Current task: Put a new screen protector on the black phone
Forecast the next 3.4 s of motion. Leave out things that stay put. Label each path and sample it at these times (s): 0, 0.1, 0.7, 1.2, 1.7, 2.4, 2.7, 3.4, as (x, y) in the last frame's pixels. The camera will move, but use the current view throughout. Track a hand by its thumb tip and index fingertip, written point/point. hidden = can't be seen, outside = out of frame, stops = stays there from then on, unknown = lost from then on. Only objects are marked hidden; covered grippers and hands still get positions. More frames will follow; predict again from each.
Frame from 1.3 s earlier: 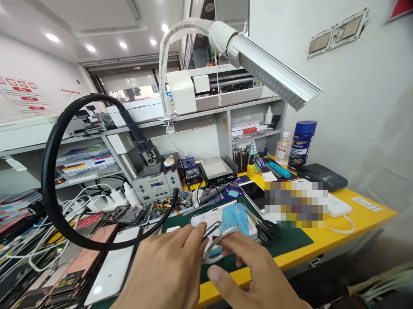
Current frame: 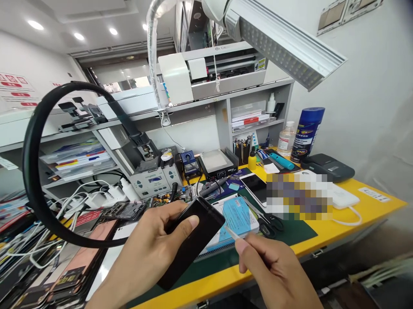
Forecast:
phone with black screen and blue back: (190, 243) (190, 243) (192, 247) (192, 251) (191, 253) (193, 257) (197, 258) (211, 242)
left hand: (200, 218)/(193, 235) (201, 218)/(194, 234) (203, 223)/(191, 238) (203, 225)/(195, 239) (202, 222)/(196, 239) (202, 229)/(197, 243) (213, 234)/(210, 233) (222, 209)/(220, 224)
right hand: (240, 237)/(256, 273) (240, 235)/(256, 272) (243, 238)/(261, 275) (243, 239)/(258, 279) (242, 241)/(257, 280) (242, 242)/(254, 282) (239, 241)/(243, 276) (233, 217)/(228, 237)

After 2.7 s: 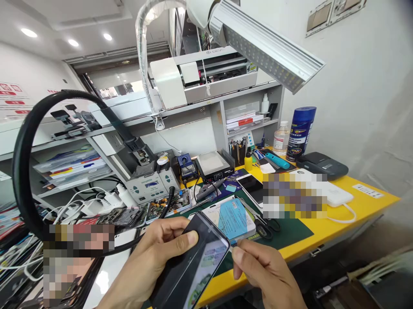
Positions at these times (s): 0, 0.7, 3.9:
phone with black screen and blue back: (190, 264) (206, 247) (205, 273)
left hand: (206, 239)/(204, 238) (216, 213)/(214, 228) (212, 245)/(229, 261)
right hand: (233, 245)/(237, 280) (227, 220)/(223, 241) (226, 227)/(235, 259)

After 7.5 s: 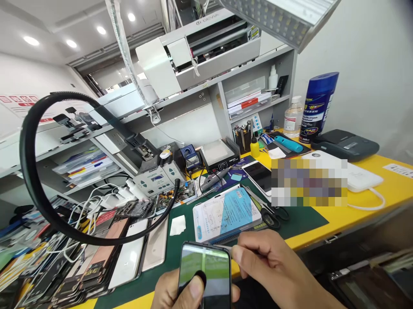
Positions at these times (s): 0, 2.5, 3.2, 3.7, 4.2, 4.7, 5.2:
phone with black screen and blue back: hidden (204, 300) (195, 300) (182, 271) (181, 241) (187, 232) (183, 244)
thin white roll of tape: hidden hidden hidden (220, 254) (211, 220) (205, 198) (212, 217)
black-handled scissors: (267, 209) (267, 209) (267, 209) (267, 209) (267, 209) (266, 220) (260, 219)
right hand: (231, 243)/(256, 273) (217, 268)/(234, 292) (220, 258)/(233, 291) (247, 227)/(245, 225) (272, 214)/(280, 222) (262, 235)/(271, 235) (270, 232)/(272, 226)

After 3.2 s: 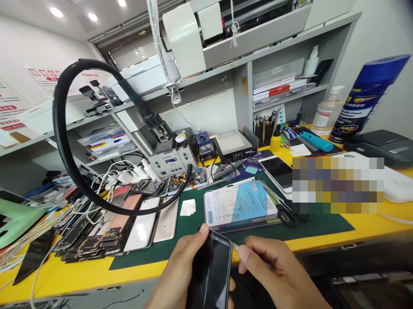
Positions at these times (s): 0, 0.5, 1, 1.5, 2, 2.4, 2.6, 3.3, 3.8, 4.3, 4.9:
phone with black screen and blue back: (210, 276) (200, 249) (196, 222) (202, 215) (199, 225) (198, 228) (198, 224) (195, 188) (194, 178) stops
thin white roll of tape: hidden (238, 241) (228, 207) (222, 185) (229, 204) (237, 226) (237, 225) (228, 194) (223, 180) (220, 178) (220, 181)
black-handled scissors: (283, 208) (283, 208) (285, 206) (290, 216) (281, 214) (286, 214) (285, 210) (275, 186) (266, 176) (268, 174) (261, 175)
left hand: (213, 220)/(225, 257) (211, 205)/(217, 229) (203, 177)/(207, 191) (207, 172)/(215, 184) (210, 175)/(211, 192) (212, 180)/(218, 203) (216, 179)/(224, 200) (218, 159)/(220, 179) (217, 152)/(217, 168) stops
right hand: (238, 244)/(247, 276) (271, 219)/(266, 217) (290, 211)/(298, 221) (285, 230)/(291, 232) (291, 228)/(293, 223) (305, 227)/(298, 217) (306, 223)/(299, 210) (289, 193)/(287, 188) (280, 181)/(286, 184) (281, 181)/(288, 184) (274, 182)/(289, 186)

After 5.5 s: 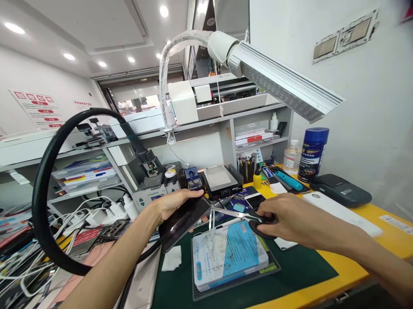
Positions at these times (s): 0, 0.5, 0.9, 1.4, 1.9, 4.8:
phone with black screen and blue back: (183, 221) (182, 219) (174, 238) (184, 258) (181, 269) hidden
thin white roll of tape: (212, 223) (209, 228) (196, 220) (191, 211) (177, 224) (184, 231)
black-handled scissors: (247, 216) (251, 209) (266, 231) (267, 232) (267, 236) (267, 236)
left hand: (204, 192)/(205, 209) (200, 187)/(202, 202) (177, 199)/(183, 209) (175, 215)/(185, 218) (171, 233)/(185, 237) unknown
right hand: (260, 224)/(272, 228) (264, 216)/(277, 223) (275, 241)/(280, 244) (276, 239)/(281, 253) (172, 241)/(179, 238) (171, 308)/outside

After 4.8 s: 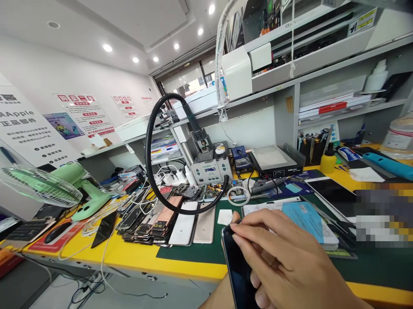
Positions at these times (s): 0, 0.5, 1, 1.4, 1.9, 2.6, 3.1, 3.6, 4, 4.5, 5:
phone with black screen and blue back: hidden hidden (250, 275) (252, 277) (254, 275) (260, 272) (254, 287) (275, 282) (292, 287) (286, 287) (276, 280)
right hand: (246, 234)/(226, 234) (257, 240)/(242, 245) (269, 253)/(267, 266) (270, 254)/(269, 272) (274, 262)/(276, 272) (274, 266)/(277, 268) (266, 247)/(259, 240) (265, 237)/(271, 248) (270, 233)/(273, 243) (267, 233)/(270, 245) (270, 218)/(270, 239)

